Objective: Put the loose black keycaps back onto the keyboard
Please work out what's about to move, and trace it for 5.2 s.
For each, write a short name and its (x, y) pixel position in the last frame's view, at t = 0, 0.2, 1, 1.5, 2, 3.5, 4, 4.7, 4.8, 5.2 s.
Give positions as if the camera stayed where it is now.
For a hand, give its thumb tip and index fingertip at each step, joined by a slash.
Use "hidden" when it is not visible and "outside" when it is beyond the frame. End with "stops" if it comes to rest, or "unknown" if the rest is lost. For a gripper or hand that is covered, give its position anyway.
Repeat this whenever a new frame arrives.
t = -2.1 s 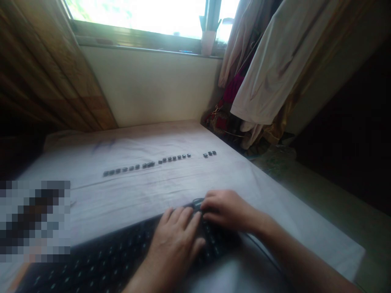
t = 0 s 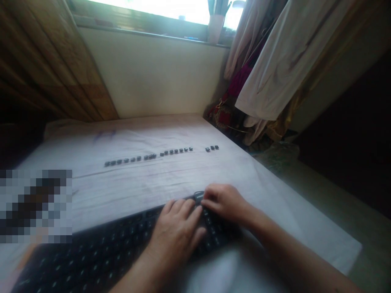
black keycap: (208, 150) (208, 150) (208, 150) (208, 150) (208, 148) (207, 199) stops
left hand: (203, 226)/(203, 209) (202, 226)/(204, 209) (189, 219)/(189, 198) (185, 217)/(187, 199) (187, 218)/(186, 198) (207, 225)/(209, 207) (207, 226)/(209, 206) stops
right hand: (204, 201)/(206, 204) (204, 197)/(207, 200) (208, 175)/(212, 180) (212, 150)/(207, 146) (209, 151)/(206, 150) (210, 204)/(203, 201) stops

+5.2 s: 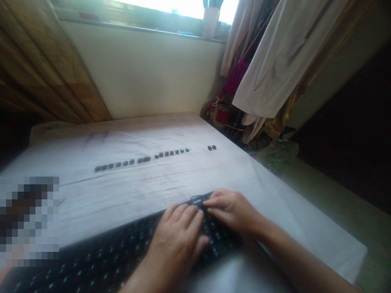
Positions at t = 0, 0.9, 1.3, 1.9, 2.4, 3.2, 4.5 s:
black keycap: (210, 148) (210, 148) (210, 148) (210, 148) (210, 148) (209, 148) (211, 201)
right hand: (209, 208)/(200, 208) (209, 202)/(203, 205) (207, 205)/(207, 209) (207, 197)/(209, 199) (217, 155)/(213, 153) (208, 150)/(207, 149) (214, 205)/(214, 208)

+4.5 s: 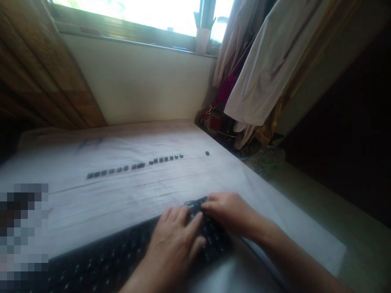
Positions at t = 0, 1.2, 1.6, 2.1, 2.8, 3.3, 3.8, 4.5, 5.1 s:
black keycap: (207, 153) (207, 153) (207, 153) (207, 153) (207, 153) (208, 156) (211, 201) (209, 205) (210, 204)
left hand: (199, 236)/(203, 214) (203, 236)/(205, 216) (204, 233)/(205, 218) (202, 231)/(205, 215) (203, 233)/(201, 214) (199, 231)/(203, 214) (198, 230)/(205, 214) (198, 231)/(206, 213) (210, 231)/(212, 214)
right hand: (206, 210)/(206, 214) (205, 211)/(199, 210) (205, 211)/(199, 211) (207, 190)/(205, 193) (204, 155)/(205, 152) (204, 157)/(205, 155) (213, 206)/(207, 203) (212, 210)/(206, 209) (212, 210)/(205, 208)

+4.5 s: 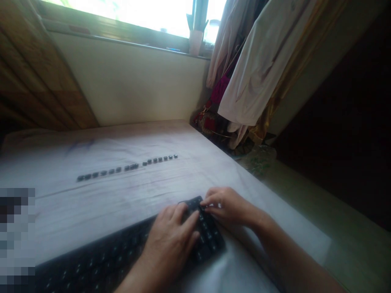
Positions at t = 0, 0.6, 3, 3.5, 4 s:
black keyboard: (122, 256) (122, 256) (110, 280) (123, 262) (124, 261)
left hand: (192, 231)/(199, 213) (203, 230)/(205, 213) outside/(116, 244) outside/(127, 233) outside/(127, 234)
right hand: (206, 209)/(199, 208) (205, 209)/(199, 207) (200, 202)/(199, 199) (204, 197)/(201, 192) (202, 197)/(200, 190)

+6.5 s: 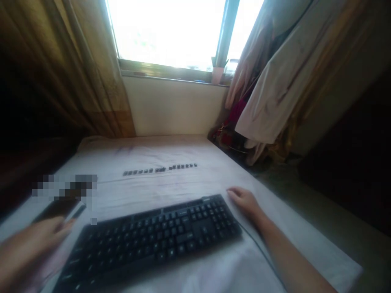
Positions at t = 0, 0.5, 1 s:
right hand: (229, 191)/(226, 193) (230, 191)/(227, 192) (203, 203)/(198, 183)

